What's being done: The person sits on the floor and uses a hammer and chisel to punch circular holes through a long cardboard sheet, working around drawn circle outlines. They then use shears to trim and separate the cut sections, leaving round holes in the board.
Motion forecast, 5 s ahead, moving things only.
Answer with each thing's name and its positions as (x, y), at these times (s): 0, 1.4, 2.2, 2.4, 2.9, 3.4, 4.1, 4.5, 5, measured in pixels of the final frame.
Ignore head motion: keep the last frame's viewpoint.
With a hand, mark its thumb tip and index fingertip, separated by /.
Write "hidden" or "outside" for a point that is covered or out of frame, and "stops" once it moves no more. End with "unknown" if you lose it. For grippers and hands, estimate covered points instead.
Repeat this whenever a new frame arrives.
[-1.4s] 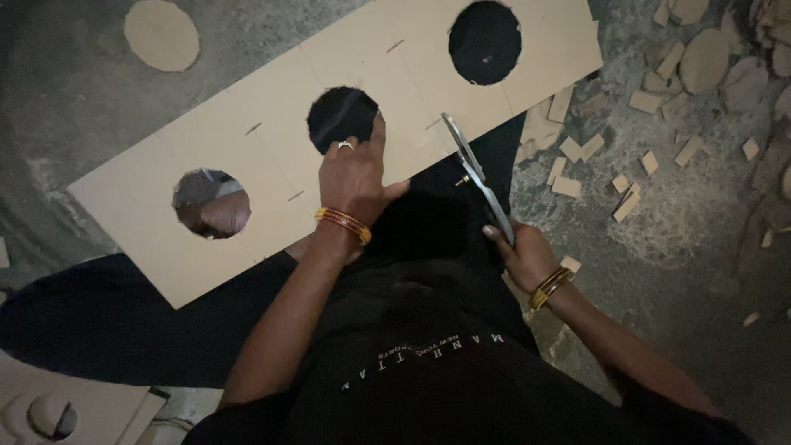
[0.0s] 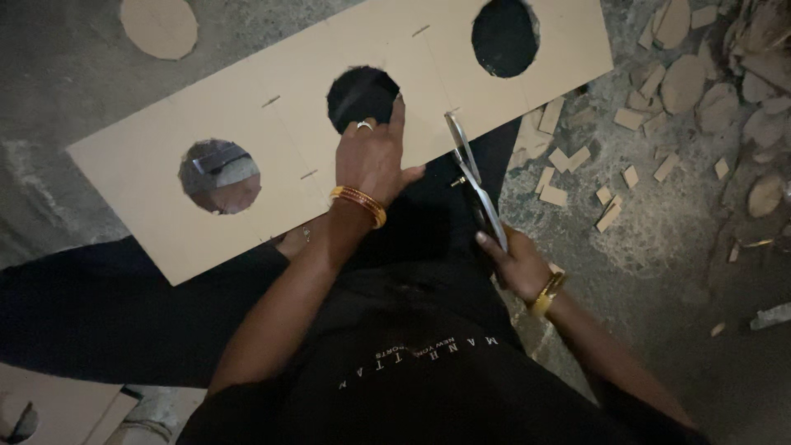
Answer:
long cardboard sheet with three round holes: (352, 114) (451, 47) (487, 88) (484, 83) (480, 81) (483, 87) (491, 69) (498, 76) (501, 77)
left hand: (420, 174)/(396, 98) (392, 143)/(363, 128) (417, 171)/(392, 160) (418, 174)/(391, 158) (415, 175)/(388, 155) (421, 171)/(392, 161) (427, 157)/(403, 139) (431, 163)/(407, 148) (433, 160)/(409, 150)
right hand: (482, 237)/(486, 251) (483, 248)/(489, 261) (484, 251)/(488, 267) (484, 245)/(488, 260) (476, 234)/(486, 248) (477, 232)/(489, 254) (477, 242)/(478, 247) (480, 241)/(479, 255) (481, 243)/(481, 254)

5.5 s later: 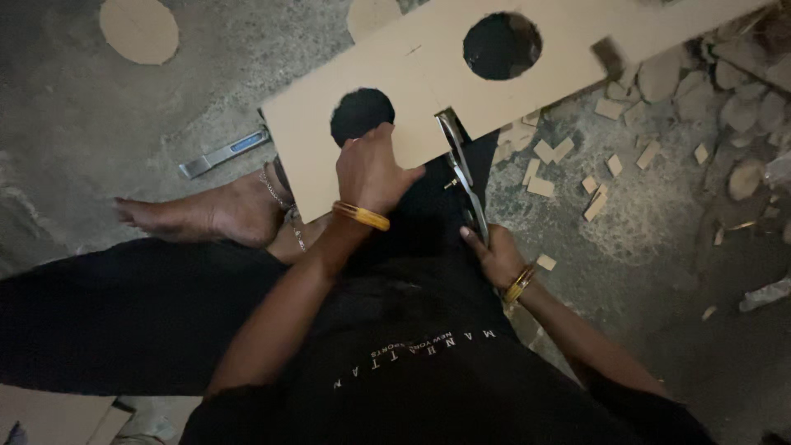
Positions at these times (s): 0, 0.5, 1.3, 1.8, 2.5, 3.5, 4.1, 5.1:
long cardboard sheet with three round holes: (488, 62) (474, 57) (310, 117) (327, 130) (328, 129) (338, 139) (339, 118) (368, 125)
large metal shears: (466, 180) (466, 191) (461, 201) (464, 202) (466, 198) (458, 189) (457, 194) (466, 185)
left hand: (421, 165)/(395, 143) (393, 127)/(414, 73) (381, 178)/(351, 127) (395, 188)/(364, 132) (397, 187)/(366, 134) (403, 195)/(376, 146) (408, 173)/(383, 121) (427, 177)/(402, 143)
right hand: (461, 230)/(473, 249) (457, 236)/(478, 221) (461, 248)/(470, 261) (462, 249)/(478, 269) (465, 246)/(475, 265) (460, 233)/(476, 258) (463, 240)/(469, 254) (461, 231)/(474, 249)

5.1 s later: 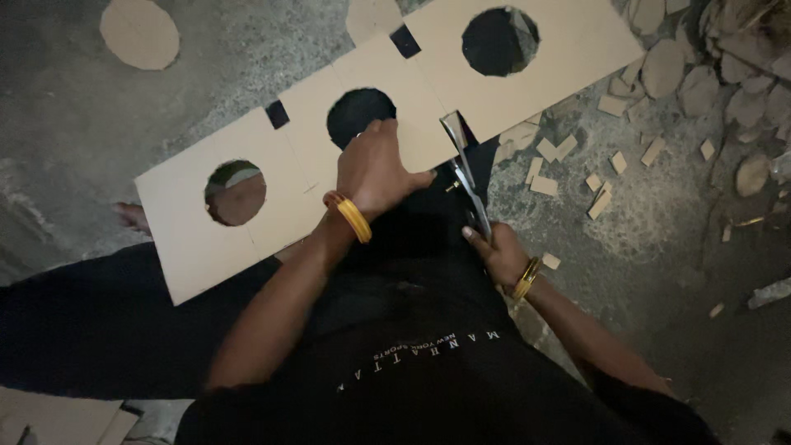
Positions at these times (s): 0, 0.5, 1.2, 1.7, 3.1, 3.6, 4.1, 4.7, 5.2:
long cardboard sheet with three round holes: (368, 124) (359, 105) (435, 56) (453, 79) (456, 79) (455, 62) (467, 67) (478, 66) (406, 28)
large metal shears: (468, 183) (472, 193) (468, 205) (467, 202) (462, 191) (459, 197) (458, 193) (461, 189) (514, 169)
left hand: (428, 175)/(402, 141) (394, 188)/(328, 98) (396, 154)/(341, 100) (416, 159)/(361, 118) (415, 165)/(361, 116) (418, 146)/(368, 92) (425, 145)/(378, 100) (435, 170)/(384, 112) (380, 153)/(323, 107)
right hand: (464, 230)/(478, 247) (465, 252)/(478, 252) (473, 252)/(476, 254) (468, 247)/(475, 262) (461, 238)/(476, 258) (462, 242)/(466, 254) (458, 235)/(467, 250) (460, 234)/(475, 255) (489, 206)/(517, 189)

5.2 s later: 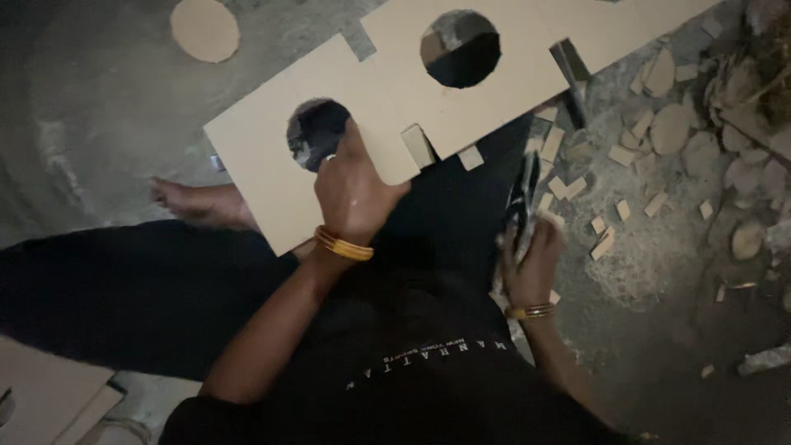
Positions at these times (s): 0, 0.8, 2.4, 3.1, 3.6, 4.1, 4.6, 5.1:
long cardboard sheet with three round holes: (451, 64) (266, 39) outside outside outside outside outside outside
long plain cardboard sheet: hidden hidden outside (190, 13) outside outside outside outside
left hand: (410, 170)/(365, 121) (253, 187)/(196, 169) outside (186, 114)/(87, 48) (83, 87)/outside (32, 70)/outside (15, 84)/outside (1, 97)/outside
right hand: (499, 235)/(527, 223) (443, 150)/(461, 121) outside outside outside outside outside outside

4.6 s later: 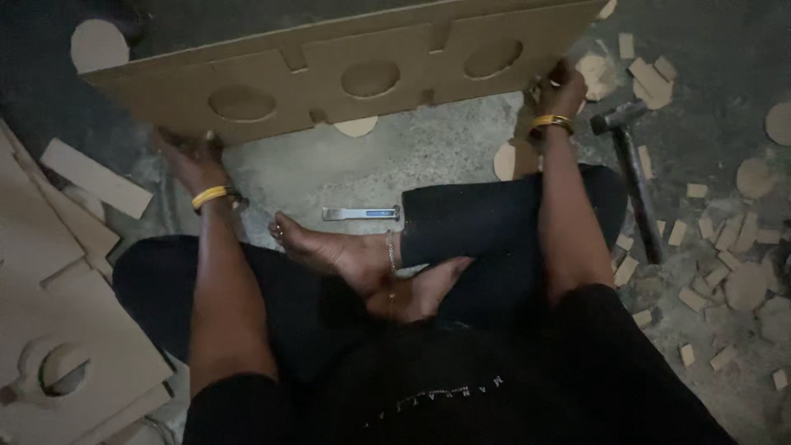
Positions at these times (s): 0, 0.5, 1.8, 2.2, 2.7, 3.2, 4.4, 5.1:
long cardboard sheet with three round holes: (368, 79) (368, 76) (366, 118) stops
long plain cardboard sheet: (365, 70) (364, 67) (364, 113) stops
left hand: (205, 121)/(139, 101) (191, 127)/(139, 102) (227, 175)/(199, 170) (232, 190)/(202, 181) (234, 183)/(186, 164) (229, 178)/(188, 163) (232, 175)/(197, 165) (229, 173)/(198, 168)
right hand: (543, 58)/(554, 42) (572, 40)/(547, 53) (524, 91)/(530, 82) (530, 101)/(534, 76) (517, 108)/(533, 80) (518, 114)/(529, 87) (540, 101)/(530, 85) (535, 111)/(526, 84)

